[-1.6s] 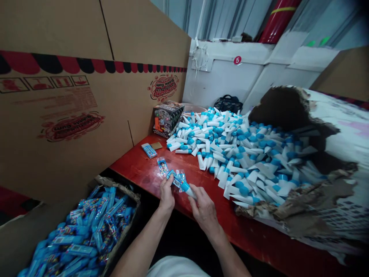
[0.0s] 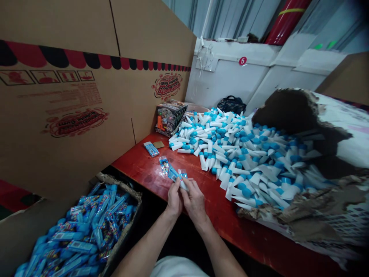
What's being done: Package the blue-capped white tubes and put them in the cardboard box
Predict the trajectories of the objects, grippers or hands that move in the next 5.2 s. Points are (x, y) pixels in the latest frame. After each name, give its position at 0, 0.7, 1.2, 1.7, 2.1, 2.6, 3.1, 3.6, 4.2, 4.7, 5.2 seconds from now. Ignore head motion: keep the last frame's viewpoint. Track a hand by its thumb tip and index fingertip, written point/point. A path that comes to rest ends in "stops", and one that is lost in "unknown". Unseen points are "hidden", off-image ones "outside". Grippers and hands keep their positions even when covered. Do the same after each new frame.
white tube with blue cap: (183, 185) (175, 187) (171, 186) (114, 193) hidden hidden hidden hidden hidden hidden hidden
blue printed plastic sleeve: (176, 176) (170, 181) (171, 186) (114, 193) hidden hidden hidden hidden hidden hidden hidden
blue printed plastic sleeve: (183, 174) (183, 174) (183, 174) (181, 180) (185, 182) (190, 191) (185, 179) (163, 179) (172, 183) (175, 186) (174, 181)
white tube with blue cap: (202, 161) (202, 161) (202, 161) (202, 161) (202, 161) (202, 161) (202, 161) (200, 157) (184, 168) stops
left hand: (179, 177)/(188, 180) (169, 174)/(171, 173) (173, 181)/(175, 183) (124, 193)/(119, 190) (168, 192)/(167, 187) (189, 186)/(187, 187) (185, 178)/(185, 181) (164, 169)/(166, 173) (173, 175)/(173, 176) (176, 179)/(176, 184) (176, 179)/(176, 182)
right hand: (185, 188)/(182, 178) (179, 196)/(177, 197) (177, 196)/(176, 200) (183, 187)/(185, 186) (187, 185)/(186, 187) (190, 193)/(190, 196) (187, 180)/(187, 191) (200, 161)/(201, 162) (176, 181)/(176, 185) (177, 182)/(181, 190) (176, 178)/(180, 188)

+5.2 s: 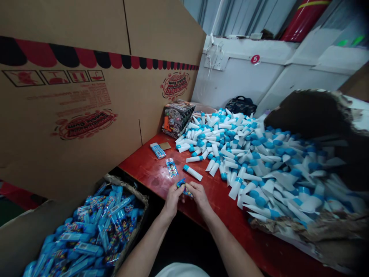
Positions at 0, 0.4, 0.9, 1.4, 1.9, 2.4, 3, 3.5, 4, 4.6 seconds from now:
blue printed plastic sleeve: (184, 188) (169, 179) (177, 183) (185, 193) (187, 190) (185, 186) (184, 195) (164, 193) (110, 197) hidden
white tube with blue cap: (193, 172) (189, 172) (192, 193) (198, 201) (194, 198) (191, 194) (184, 195) (165, 193) (110, 197) hidden
blue printed plastic sleeve: (172, 168) (172, 168) (172, 168) (172, 168) (172, 168) (172, 168) (172, 168) (172, 168) (171, 165) (188, 185)
left hand: (185, 185)/(185, 187) (172, 178)/(173, 184) (177, 179)/(175, 180) (181, 184)/(179, 184) (190, 189)/(197, 191) (186, 186)/(194, 187) (182, 185)/(184, 184) (169, 191)/(168, 187) (119, 201)/(110, 194) (190, 185)/(190, 184)
right hand: (185, 183)/(189, 193) (191, 176)/(191, 173) (195, 201)/(194, 188) (203, 206)/(199, 193) (198, 205)/(196, 189) (196, 198)/(194, 204) (189, 206)/(191, 212) (170, 202)/(172, 210) (173, 174)/(172, 172) (197, 188)/(195, 190)

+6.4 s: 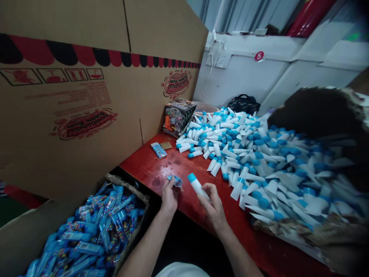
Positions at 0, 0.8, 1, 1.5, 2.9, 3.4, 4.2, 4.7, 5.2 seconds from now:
blue printed plastic sleeve: (175, 181) (191, 190) (190, 190) (188, 183) (185, 194) (134, 195) hidden hidden hidden
white tube with blue cap: hidden (206, 206) (205, 206) (199, 201) (185, 193) (134, 194) hidden hidden hidden
bunch of blue-capped white tubes: hidden hidden hidden hidden hidden hidden (197, 144) (226, 132) (208, 149)
left hand: (175, 177)/(176, 181) (189, 184)/(186, 185) (188, 184)/(186, 184) (192, 185)/(198, 190) (186, 188)/(189, 187) (141, 198)/(138, 188) (164, 194)/(167, 184) (176, 177)/(179, 170) (182, 176)/(180, 165)

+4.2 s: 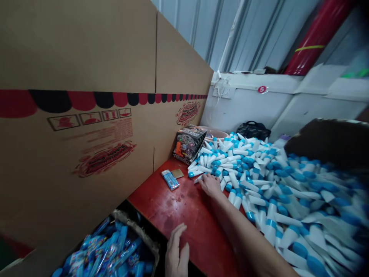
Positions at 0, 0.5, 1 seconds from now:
bunch of blue-capped white tubes: (212, 174) (243, 161) (224, 179)
left hand: (181, 243)/(183, 227) (192, 215)/(194, 206) (200, 216)/(196, 200)
right hand: (200, 179)/(202, 179) (236, 155)/(239, 153) (219, 175)/(219, 170)

